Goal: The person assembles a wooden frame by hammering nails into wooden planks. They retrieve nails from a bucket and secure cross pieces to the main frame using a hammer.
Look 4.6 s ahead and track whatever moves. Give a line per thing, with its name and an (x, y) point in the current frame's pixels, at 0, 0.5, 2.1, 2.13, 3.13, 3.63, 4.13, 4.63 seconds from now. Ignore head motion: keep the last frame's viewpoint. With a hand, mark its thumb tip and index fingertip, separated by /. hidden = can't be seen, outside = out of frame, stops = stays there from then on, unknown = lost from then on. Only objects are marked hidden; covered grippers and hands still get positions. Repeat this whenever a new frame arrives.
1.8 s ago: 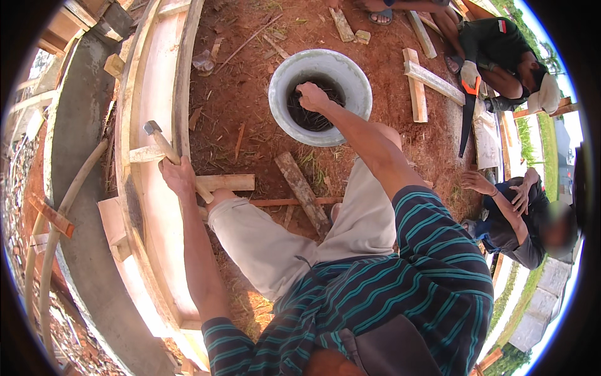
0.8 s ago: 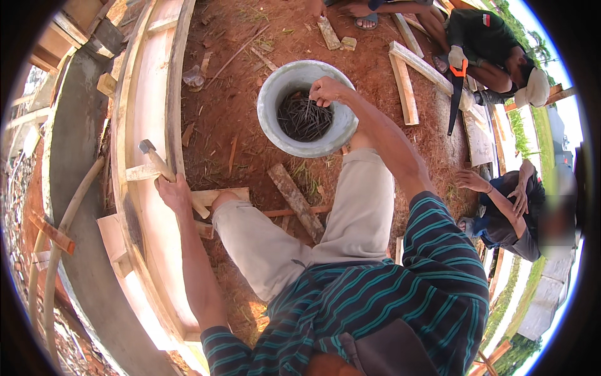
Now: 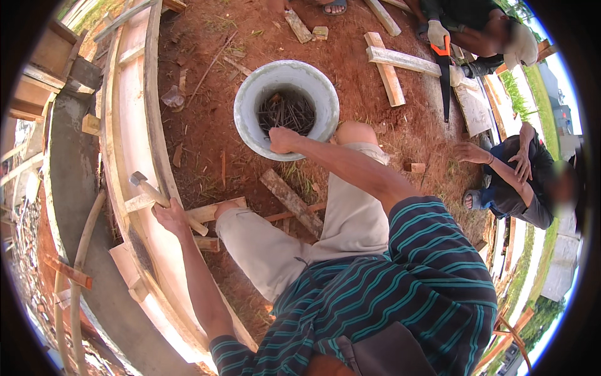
hammer with wooden handle: (169, 204) (170, 200) (224, 205) (229, 204) (275, 228) (273, 231) (275, 228) (279, 215)
small bunch of dark nails: (269, 139) hidden (293, 98) (294, 96) hidden hidden (279, 92) (275, 195)
left hand: (171, 200)/(162, 202) (172, 198)/(165, 200) (233, 203)/(227, 201) (238, 203)/(231, 199) (268, 209)/(277, 210) (270, 216)/(277, 215) (273, 209)/(281, 208) (267, 198)/(278, 194)
right hand: (274, 145)/(276, 137) (306, 107)/(306, 106) (299, 91)/(299, 95) (299, 91)/(300, 95) (287, 116)/(285, 116) (282, 119)/(285, 115) (284, 94)/(283, 97) (281, 193)/(284, 192)

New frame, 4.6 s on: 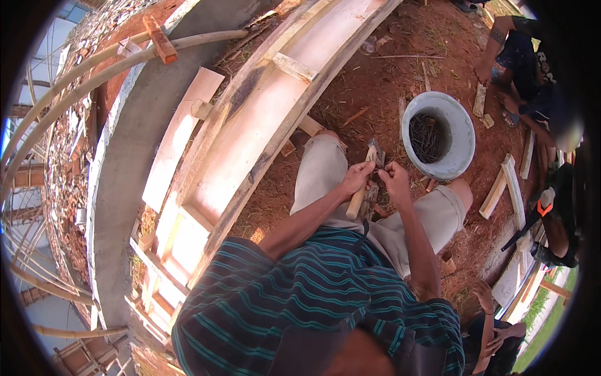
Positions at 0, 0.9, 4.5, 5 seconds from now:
hammer with wooden handle: (363, 180) (336, 155) hidden hidden
small bunch of dark nails: (377, 166) (340, 156) hidden hidden
left hand: (371, 162)/(378, 168) (344, 145)/(351, 151) unknown
right hand: (381, 170)/(383, 172) (434, 178)/(433, 175) (501, 164)/(504, 166) (509, 168)/(516, 171)

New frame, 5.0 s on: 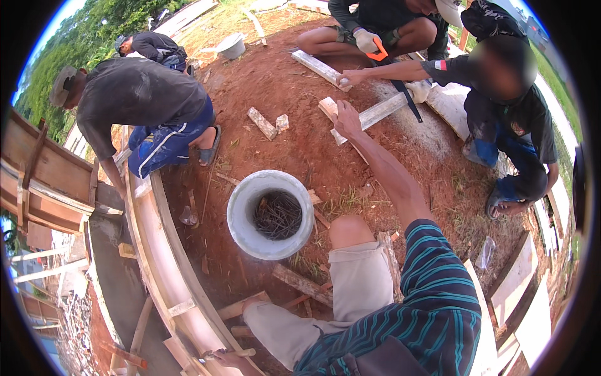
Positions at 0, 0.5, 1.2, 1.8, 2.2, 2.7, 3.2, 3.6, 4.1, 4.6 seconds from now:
hammer with wooden handle: hidden (226, 356) (234, 352) outside outside outside outside outside outside outside
weathered whitish wooden plank: (321, 70) (313, 92) (245, 165) (237, 365) (241, 369) (236, 366) (234, 371) (232, 373) outside outside
small bunch of dark nails: hidden hidden (229, 348) outside outside outside outside outside outside outside
right hand: (331, 115)/(336, 105) (320, 91)/(316, 74) (235, 214)/(238, 206) (231, 371)/(236, 361) (236, 373)/(240, 364) (230, 366)/(237, 358) (248, 349)/(244, 340) (260, 359)/(260, 351) outside outside/(223, 374)

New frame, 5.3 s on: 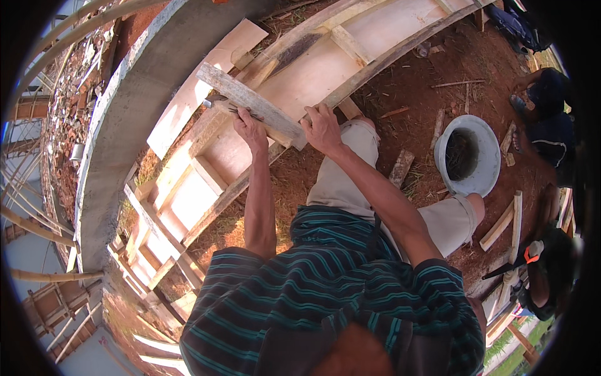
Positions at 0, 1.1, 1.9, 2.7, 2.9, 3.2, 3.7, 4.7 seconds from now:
hammer with wooden handle: (248, 120) (247, 108) (243, 109) (352, 98) (370, 104) (367, 110) (364, 134) (336, 148)
weathered whitish wooden plank: (254, 105) (253, 95) stops
small bunch of dark nails: (248, 114) (249, 101) (247, 103) (300, 74) (307, 79) (319, 81) stops
single dark nail: hidden hidden hidden hidden hidden (288, 66) (279, 123) (291, 125)
left hand: (241, 108)/(249, 107) (239, 91)/(247, 93) (239, 95)/(248, 97) (299, 66)/(301, 75) (299, 72)/(297, 80) (295, 67)/(293, 73) (283, 122)/(286, 116) (291, 129)/(293, 122)
right hand: (303, 121)/(311, 109) (302, 131)/(303, 129) (305, 129)/(312, 124) (342, 122)/(346, 125) (359, 130)/(363, 130) (358, 138)/(361, 140) (350, 156)/(354, 150) (338, 168)/(344, 153)

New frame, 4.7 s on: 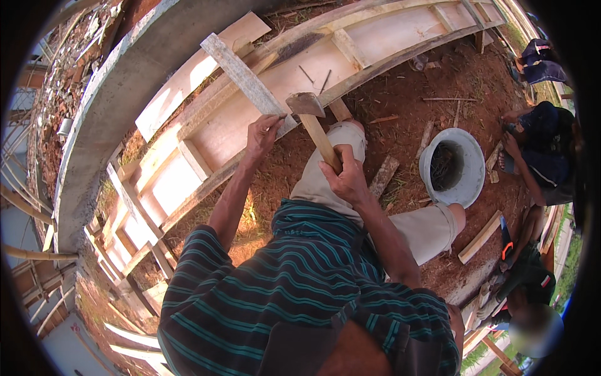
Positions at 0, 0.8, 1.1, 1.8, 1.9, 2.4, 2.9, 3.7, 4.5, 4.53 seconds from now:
hammer with wooden handle: (324, 144) (302, 138) (345, 138) (330, 153) (327, 152) (327, 150) (315, 146) (294, 138) stops
left hand: (281, 122)/(284, 116) (280, 126)/(282, 117) (247, 99)/(237, 99) (250, 81)/(251, 92) (251, 81)/(252, 92) (251, 81)/(249, 93) (251, 83)/(248, 93) (253, 84)/(249, 92) stops
right hand: (324, 164)/(332, 150) (315, 159)/(317, 130) (338, 151)/(350, 127) (329, 169)/(334, 146) (327, 169)/(333, 146) (327, 165)/(333, 140) (321, 165)/(327, 134) (312, 157)/(308, 131) (315, 155)/(313, 129) (310, 155)/(304, 131)

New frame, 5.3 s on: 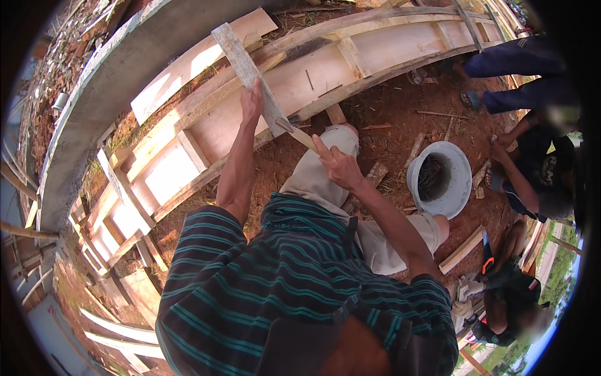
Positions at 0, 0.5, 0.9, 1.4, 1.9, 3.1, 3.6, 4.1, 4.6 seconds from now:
hammer with wooden handle: (309, 142) (305, 140) (326, 131) (311, 126) (308, 117) (301, 100) (297, 91) (351, 143) (366, 153)
weathered whitish wooden plank: (251, 78) (247, 83) (251, 83) (249, 85) (243, 79) (239, 73) stops
long wooden frame with plywood panel: (325, 72) (325, 72) (325, 72) (325, 72) (325, 72) (313, 56) (316, 54) stops
left hand: (259, 79)/(256, 88) (255, 86)/(254, 93) (258, 84)/(263, 94) (255, 87)/(253, 90) (246, 76)/(244, 80) (248, 140)/(238, 129) (248, 138)/(236, 126) (242, 134)/(231, 121) (240, 133)/(234, 119)
right hand: (323, 159)/(315, 135) (321, 159)/(318, 136) (316, 124)/(319, 125) (312, 113)/(305, 113) (310, 102)/(305, 108) (301, 86)/(300, 103) (298, 81)/(298, 94) (349, 148)/(355, 146) (332, 138)/(347, 124)

